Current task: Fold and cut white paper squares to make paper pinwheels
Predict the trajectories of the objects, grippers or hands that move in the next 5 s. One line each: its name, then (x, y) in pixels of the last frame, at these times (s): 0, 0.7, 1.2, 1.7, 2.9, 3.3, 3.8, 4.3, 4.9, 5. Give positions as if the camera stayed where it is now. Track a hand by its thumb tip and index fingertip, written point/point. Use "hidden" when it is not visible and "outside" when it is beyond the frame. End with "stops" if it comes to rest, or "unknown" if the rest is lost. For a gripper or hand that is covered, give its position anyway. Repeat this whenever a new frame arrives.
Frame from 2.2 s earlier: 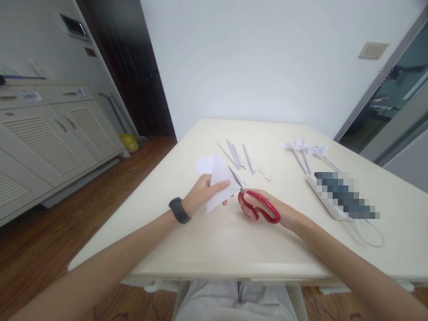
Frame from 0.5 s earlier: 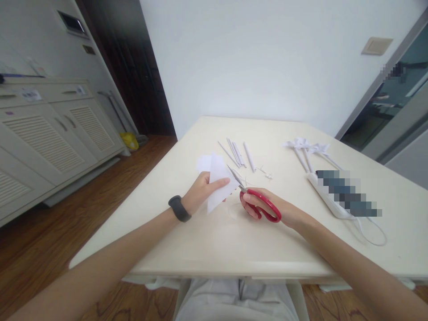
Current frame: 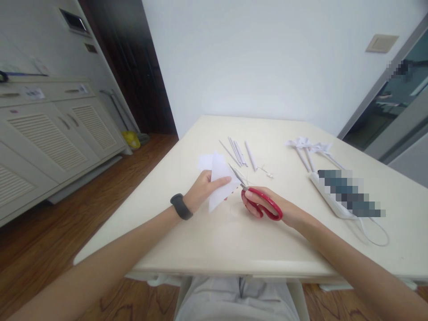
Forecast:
left hand: (233, 179)/(233, 185) (233, 179)/(234, 185) (233, 178)/(234, 185) (232, 179)/(234, 185) (232, 179)/(233, 183) (232, 178)/(233, 185) (229, 175)/(232, 178) (230, 175)/(234, 176) (233, 180)/(235, 184) (233, 179)/(235, 185)

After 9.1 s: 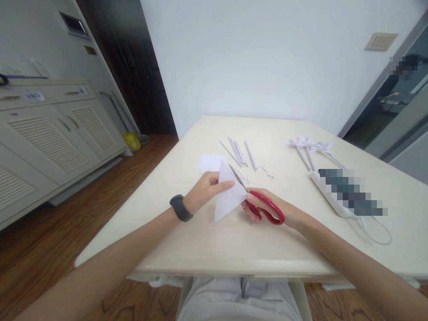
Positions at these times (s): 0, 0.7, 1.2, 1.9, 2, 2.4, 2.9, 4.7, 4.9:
folded white paper square: (228, 190) (228, 189) (229, 192) (229, 194) (230, 196) (230, 195) (230, 194) (233, 201) (235, 202)
left hand: (235, 183)/(238, 189) (232, 177)/(231, 188) (234, 181)/(232, 190) (234, 183)/(233, 191) (235, 185)/(234, 192) (235, 184)/(235, 191) (233, 179)/(230, 192) (233, 180)/(226, 195) (234, 181)/(225, 197)
right hand: (247, 197)/(253, 215) (246, 195)/(252, 213) (249, 196)/(257, 218) (249, 198)/(256, 221) (249, 199)/(256, 221) (251, 198)/(260, 224) (250, 196)/(259, 221) (248, 198)/(256, 218) (249, 198)/(256, 218)

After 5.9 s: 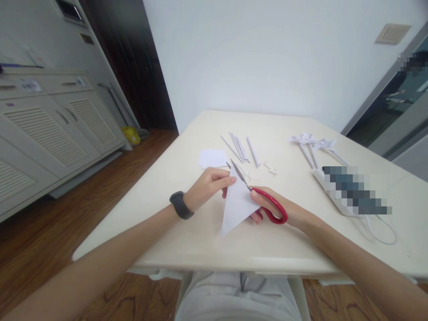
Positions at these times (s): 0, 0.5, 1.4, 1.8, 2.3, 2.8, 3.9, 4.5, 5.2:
right hand: (252, 196)/(260, 218) (251, 194)/(253, 214) (252, 195)/(252, 216) (251, 196)/(254, 214) (252, 195)/(253, 216) (255, 194)/(247, 210) (250, 199)/(247, 208) (252, 195)/(247, 214) (250, 199)/(252, 211)

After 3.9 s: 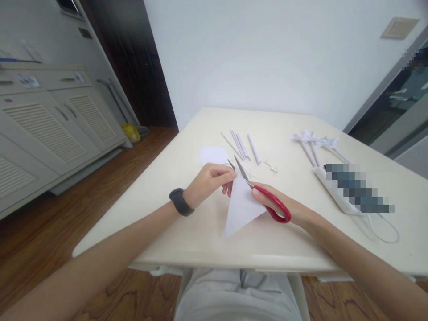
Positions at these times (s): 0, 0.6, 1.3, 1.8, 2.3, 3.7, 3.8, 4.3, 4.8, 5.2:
red-handled scissors: (261, 193) (260, 194) (261, 194) (260, 194) (260, 194) (257, 193) (259, 191) (255, 182) (258, 192) (258, 195)
right hand: (252, 196)/(248, 206) (253, 193)/(248, 212) (251, 197)/(253, 209) (250, 196)/(257, 208) (251, 197)/(254, 209) (250, 196)/(256, 210) (251, 190)/(256, 207) (252, 187)/(253, 190) (252, 193)/(250, 191) (252, 193)/(248, 191)

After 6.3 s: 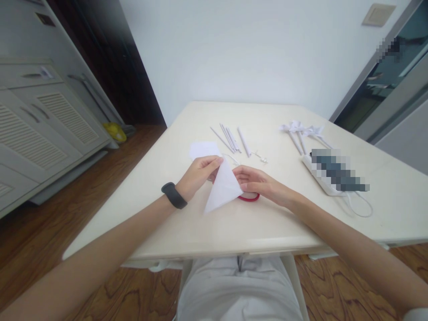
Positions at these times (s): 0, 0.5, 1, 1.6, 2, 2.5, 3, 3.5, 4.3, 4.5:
folded white paper square: (224, 187) (224, 189) (230, 194) (240, 173) (243, 173) (239, 179) (235, 178) (228, 177) (228, 173) (228, 173)
left hand: (225, 162)/(223, 173) (226, 162)/(223, 175) (233, 170)/(231, 179) (235, 189)/(239, 166) (235, 179)/(241, 168) (233, 175)/(235, 181) (232, 169)/(233, 180) (230, 167)/(235, 172) (234, 173)/(235, 168) (233, 176)/(236, 166)
right hand: (241, 188)/(233, 180) (241, 193)/(232, 181) (242, 188)/(238, 181) (249, 170)/(249, 167) (246, 169)/(244, 165) (245, 171)/(243, 168) (243, 177)/(237, 169) (245, 182)/(231, 165) (241, 185)/(227, 181) (242, 183)/(229, 181)

